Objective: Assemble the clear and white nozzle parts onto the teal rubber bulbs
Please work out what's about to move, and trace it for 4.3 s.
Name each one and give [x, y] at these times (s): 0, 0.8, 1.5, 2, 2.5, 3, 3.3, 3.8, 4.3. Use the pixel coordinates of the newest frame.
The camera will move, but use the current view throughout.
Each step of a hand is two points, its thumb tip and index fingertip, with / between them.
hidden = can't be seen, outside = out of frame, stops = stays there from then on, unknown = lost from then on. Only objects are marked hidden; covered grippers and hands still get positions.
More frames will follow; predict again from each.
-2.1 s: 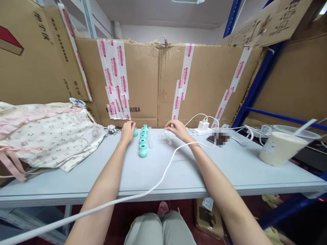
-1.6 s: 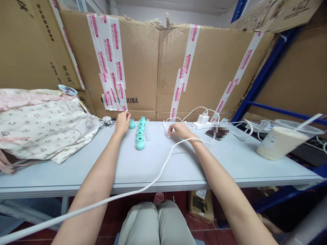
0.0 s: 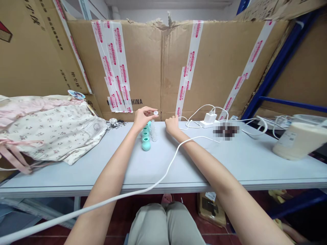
white nozzle tip: [155, 113] [165, 122] [167, 120] [172, 122] [175, 121] [179, 122] [177, 119] hidden hidden
left hand: [158, 116]/[157, 110] [168, 125]/[167, 121] [169, 120]/[167, 118] [171, 122]/[172, 120] [173, 121]/[176, 120] [176, 121]/[179, 121] [174, 117]/[177, 117] stops
right hand: [167, 125]/[167, 125] [167, 121]/[168, 123] [168, 118]/[167, 119] [171, 122]/[169, 119] [174, 120]/[170, 121] [180, 124]/[173, 123] [178, 119]/[172, 120] [175, 120]/[171, 119] [173, 117]/[170, 118]

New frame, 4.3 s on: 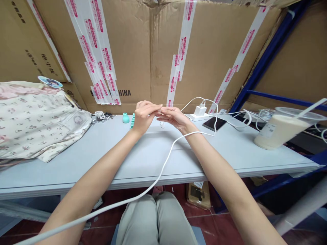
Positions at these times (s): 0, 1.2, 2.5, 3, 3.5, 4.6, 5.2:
clear plastic nozzle tube: [142, 131] [142, 131] [142, 131] [143, 129] [149, 118] [153, 114] [155, 114]
left hand: [160, 109]/[162, 107] [133, 104]/[134, 105] [131, 110]/[130, 105] [142, 132]/[145, 128] [150, 120]/[151, 117] [155, 118]/[154, 105] [156, 118]/[155, 106]
right hand: [160, 109]/[158, 110] [175, 130]/[173, 125] [149, 122]/[150, 124] [152, 113]/[151, 112] [158, 112]/[156, 111] [155, 113]/[155, 112] [156, 115]/[157, 113]

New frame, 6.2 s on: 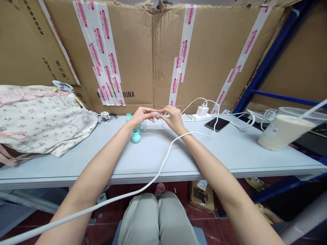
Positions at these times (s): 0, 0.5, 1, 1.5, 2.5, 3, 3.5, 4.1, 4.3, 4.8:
white nozzle tip: hidden hidden hidden hidden hidden [178, 124] [166, 108] [163, 110] stops
clear plastic nozzle tube: [156, 114] [157, 114] [157, 114] [160, 113] [158, 112] [146, 107] [153, 110] [157, 111] stops
left hand: [158, 114]/[160, 114] [158, 113]/[161, 113] [159, 113]/[162, 111] [160, 110]/[161, 111] [159, 105]/[159, 111] [150, 100]/[146, 105] [158, 111]/[154, 113] [160, 111]/[155, 112] [160, 114]/[156, 114] [161, 111]/[158, 112]
right hand: [156, 115]/[158, 114] [156, 115]/[158, 113] [158, 113]/[159, 113] [159, 111]/[160, 112] [159, 110]/[159, 111] [177, 128]/[176, 124] [166, 109]/[165, 108] [161, 110]/[164, 111] [162, 109]/[165, 113] [165, 106]/[165, 113]

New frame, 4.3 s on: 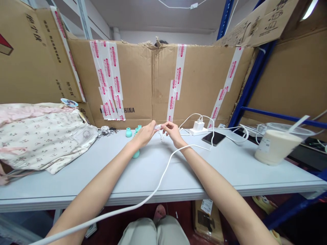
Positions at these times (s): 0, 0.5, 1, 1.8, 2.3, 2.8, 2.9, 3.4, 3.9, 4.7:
teal rubber bulb: [129, 133] [129, 133] [129, 133] [129, 133] [129, 133] [130, 133] [130, 132] [151, 129] [154, 130] [155, 130]
clear plastic nozzle tube: [157, 127] [156, 126] [158, 129] [160, 133] [158, 126] [159, 125] [158, 126] [160, 125] [161, 126] [160, 129]
left hand: [159, 129]/[155, 129] [159, 126]/[156, 127] [160, 130]/[156, 129] [162, 135]/[160, 134] [152, 124]/[151, 121] unknown
right hand: [160, 124]/[163, 128] [163, 122]/[163, 128] [160, 127]/[164, 130] [160, 133]/[166, 133] [162, 124]/[162, 126] [164, 124]/[163, 124] [163, 125]/[162, 124] [163, 124]/[164, 124] [163, 124]/[163, 125] [162, 130]/[162, 129]

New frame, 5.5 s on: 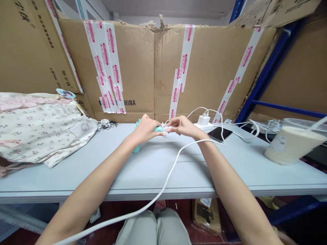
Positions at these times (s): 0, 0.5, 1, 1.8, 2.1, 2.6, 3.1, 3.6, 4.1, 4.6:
teal rubber bulb: [158, 129] [156, 127] [161, 126] [157, 136] [158, 132] [157, 130] [154, 125] [116, 128] stops
white nozzle tip: [168, 127] [167, 123] [163, 111] [145, 126] [149, 118] [160, 112] [151, 111] [112, 117] stops
clear plastic nozzle tube: [164, 127] [163, 124] [162, 117] [149, 129] [152, 123] [159, 119] [153, 116] [114, 122] stops
white nozzle tip: hidden hidden hidden hidden hidden hidden hidden [165, 135] [165, 135] [160, 120]
left hand: [168, 134]/[159, 133] [166, 127]/[161, 127] unknown
right hand: [166, 132]/[166, 131] [162, 125]/[161, 119] [158, 122]/[156, 118] [150, 133]/[153, 137] [152, 131]/[154, 132] [157, 125]/[156, 122] [155, 128]/[157, 118] [165, 132]/[165, 131] [167, 133]/[165, 133] [162, 125]/[164, 126]

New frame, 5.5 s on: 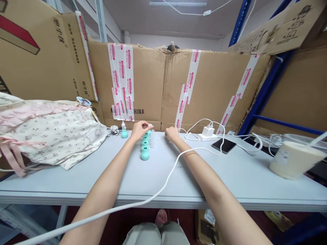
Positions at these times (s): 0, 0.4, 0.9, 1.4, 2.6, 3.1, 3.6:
white nozzle tip: [151, 126] [152, 127] [167, 134] [168, 133] [168, 132] [169, 132] [170, 131]
small nozzle insert: hidden [163, 131] [170, 133] [170, 133] hidden hidden hidden
left hand: [153, 126]/[150, 127] [155, 127]/[152, 129] [171, 138]/[166, 137] [171, 134]/[165, 134] [166, 131]/[161, 134] [170, 131]/[163, 133] [172, 132]/[164, 132]

